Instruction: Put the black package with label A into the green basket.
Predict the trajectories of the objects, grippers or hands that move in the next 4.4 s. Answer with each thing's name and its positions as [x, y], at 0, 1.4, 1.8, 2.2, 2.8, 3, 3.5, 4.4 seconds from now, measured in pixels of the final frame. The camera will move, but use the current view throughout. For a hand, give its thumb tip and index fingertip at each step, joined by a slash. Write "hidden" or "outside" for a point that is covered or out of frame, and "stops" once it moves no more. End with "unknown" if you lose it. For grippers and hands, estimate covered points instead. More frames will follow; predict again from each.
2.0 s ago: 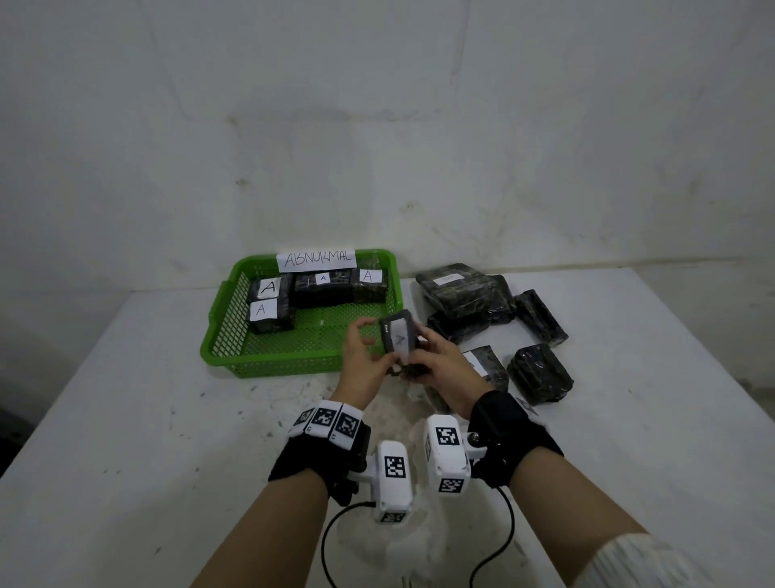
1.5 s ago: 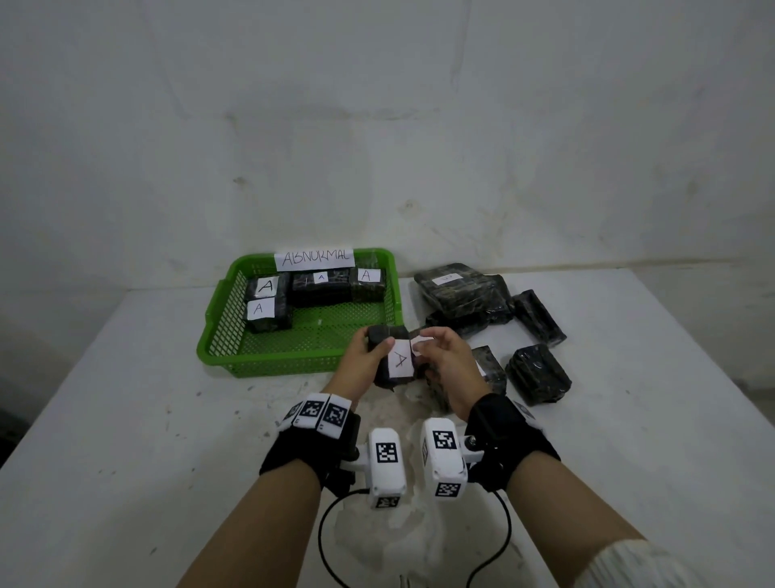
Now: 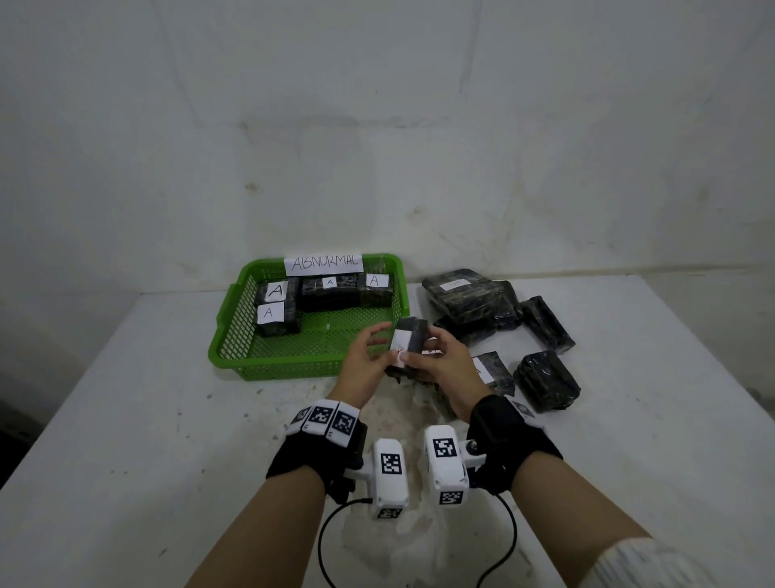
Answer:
left hand: [394, 352]/[393, 325] [390, 353]/[387, 332] [403, 346]/[416, 339] [399, 337]/[411, 342] [397, 343]/[392, 320] [389, 336]/[400, 328] [401, 342]/[405, 335] [382, 348]/[395, 351]
right hand: [402, 352]/[411, 328] [431, 330]/[439, 318] [411, 333]/[408, 329] [403, 345]/[394, 333] [401, 360]/[415, 318] [405, 362]/[408, 324] [415, 346]/[403, 347] [411, 344]/[397, 341]

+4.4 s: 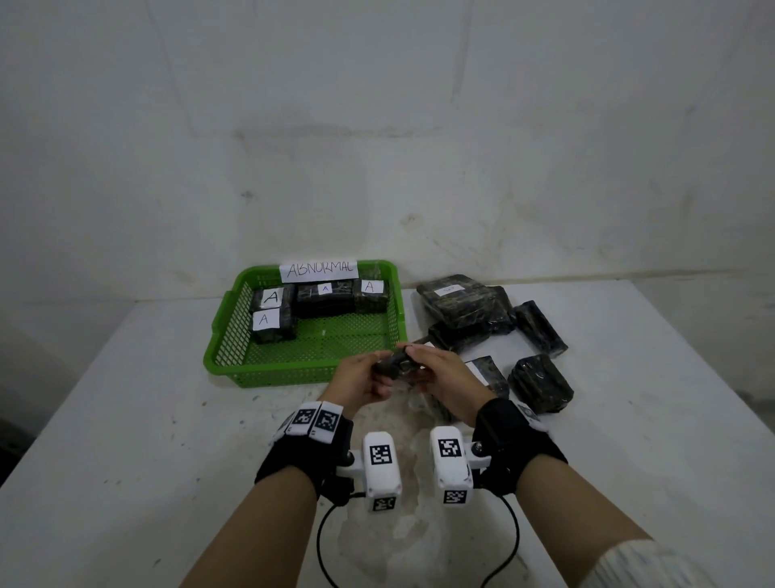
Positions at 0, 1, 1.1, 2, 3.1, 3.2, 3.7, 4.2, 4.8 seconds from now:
small black package labeled A: [397, 363] [404, 356] [399, 356] [349, 332] [319, 318] stops
left hand: [378, 353]/[391, 356] [397, 359]/[398, 356] [393, 371]/[393, 351] [337, 323]/[337, 310] [277, 323]/[249, 306] [279, 324]/[251, 306] [346, 316]/[322, 297] [428, 335]/[400, 310] [425, 340]/[402, 311]
right hand: [407, 349]/[393, 346] [423, 339]/[422, 347] [421, 347]/[416, 344] [343, 335]/[345, 312] [327, 321]/[331, 322] [323, 320]/[328, 325] [372, 263]/[373, 261] [507, 306]/[513, 296] [507, 306]/[525, 302]

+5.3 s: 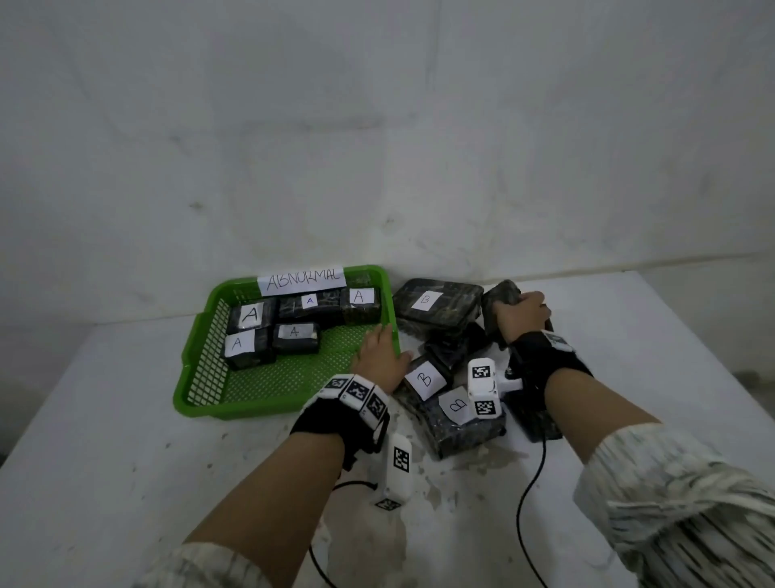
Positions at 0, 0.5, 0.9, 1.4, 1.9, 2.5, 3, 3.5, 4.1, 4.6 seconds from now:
long black package labeled A: [504, 308] [420, 347] [373, 375] [375, 380] [375, 364] [367, 362] [370, 379] [373, 388] [379, 379] [373, 371]
left hand: [409, 349]/[388, 322] [405, 336]/[398, 329] [351, 351]/[350, 341] [363, 355]/[346, 332] [369, 372]/[347, 336] [339, 349]/[369, 355] [355, 366]/[374, 369] [362, 365]/[359, 350] [369, 380]/[357, 343] [366, 385]/[342, 339]
right hand: [498, 301]/[521, 302] [417, 376]/[427, 324] [397, 352]/[398, 341] [375, 357]/[383, 340] [375, 384]/[395, 332] [391, 356]/[378, 338] [385, 351]/[382, 342] [375, 359]/[384, 346] [378, 369]/[382, 347] [373, 382]/[378, 347]

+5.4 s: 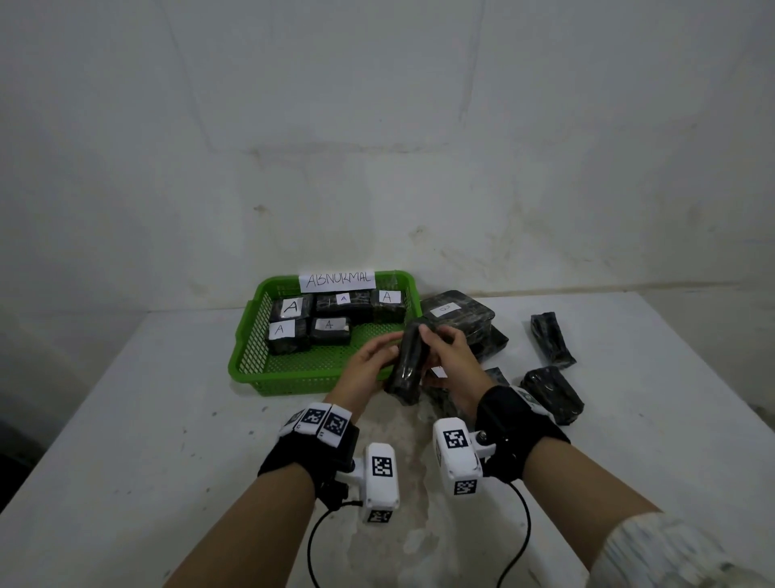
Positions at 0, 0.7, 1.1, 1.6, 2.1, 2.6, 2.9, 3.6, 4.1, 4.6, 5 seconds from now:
long black package labeled A: [411, 361] [399, 357] [403, 348] [406, 346] [392, 367] [399, 365] [388, 353] [389, 355] [387, 353] [408, 358] [403, 353]
left hand: [395, 351]/[405, 336] [399, 349]/[386, 323] [402, 343]/[390, 322] [386, 351]/[381, 324] [391, 335]/[395, 340] [395, 329]/[399, 330] [384, 341]/[377, 331] [380, 342]/[399, 346] [388, 366]/[361, 331] [408, 347]/[412, 330] [406, 363]/[403, 330]
right hand: [420, 327]/[429, 327] [401, 346]/[412, 326] [404, 354]/[413, 326] [395, 373]/[420, 319] [413, 357]/[393, 351] [397, 351]/[401, 333] [388, 365]/[395, 327] [394, 358]/[394, 335] [404, 374]/[396, 337] [412, 391]/[411, 345] [401, 383]/[403, 338]

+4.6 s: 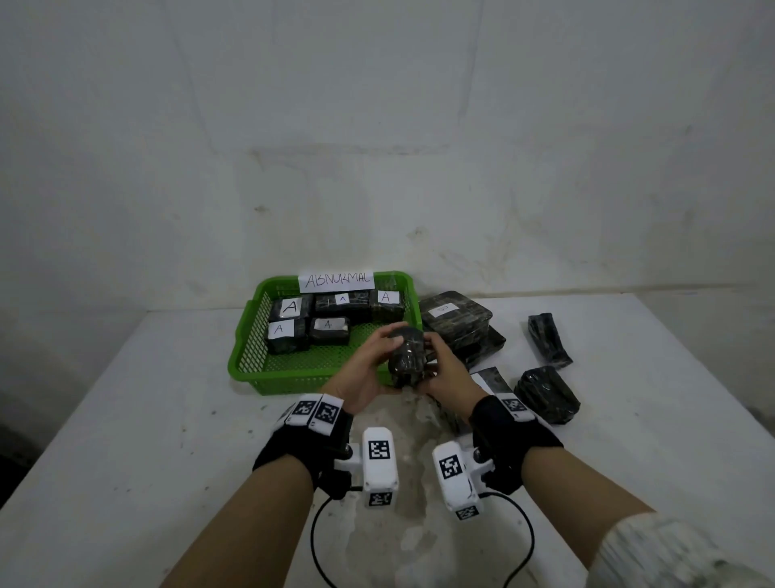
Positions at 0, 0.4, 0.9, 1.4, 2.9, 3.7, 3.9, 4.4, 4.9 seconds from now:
long black package labeled A: [408, 356] [403, 352] [399, 359] [385, 352] [373, 322] [377, 327] stops
squarish black package labeled A: [547, 394] [547, 394] [547, 394] [547, 394] [547, 394] [547, 394] [547, 394] [536, 381] [453, 350]
left hand: [408, 346]/[411, 329] [406, 362]/[403, 329] [359, 335]/[379, 354] [366, 345]/[350, 357] [345, 364]/[332, 373] [432, 382]/[414, 350] [438, 391]/[414, 350] [438, 392]/[415, 351] [438, 339]/[425, 319]
right hand: [411, 390]/[411, 344] [401, 381]/[402, 337] [420, 345]/[424, 358] [402, 344]/[417, 345] [376, 316]/[370, 320] [468, 353]/[472, 341] [505, 372]/[513, 358] [523, 374]/[535, 368] [454, 328]/[449, 328]

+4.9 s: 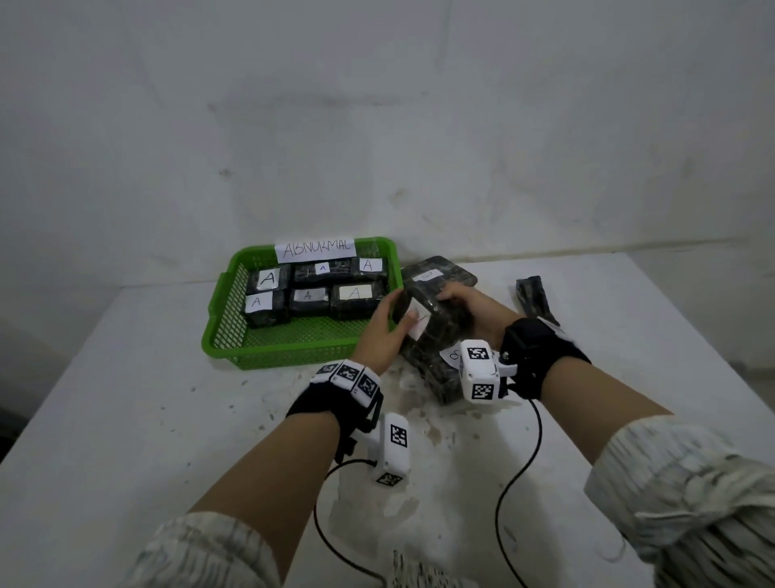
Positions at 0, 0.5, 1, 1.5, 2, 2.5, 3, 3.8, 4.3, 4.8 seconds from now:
squarish black package labeled A: [431, 320] [386, 325] [382, 323] [384, 343] [388, 348] [377, 345] [382, 353] [378, 335] [374, 337] [392, 338]
left hand: [416, 309]/[403, 289] [381, 314]/[372, 306] [373, 318]/[358, 304] [374, 333]/[369, 309] [377, 333]/[362, 316] [368, 324]/[365, 327] [373, 327]/[363, 311] [381, 345]/[357, 309] [360, 328]/[371, 324] [381, 332]/[394, 340]
right hand: [433, 297]/[428, 297] [394, 315]/[391, 310] [375, 343]/[395, 312] [388, 327]/[383, 331] [379, 341]/[389, 328] [383, 348]/[397, 337] [384, 337]/[389, 335] [388, 345]/[396, 323] [386, 330]/[389, 312] [390, 327]/[393, 321]

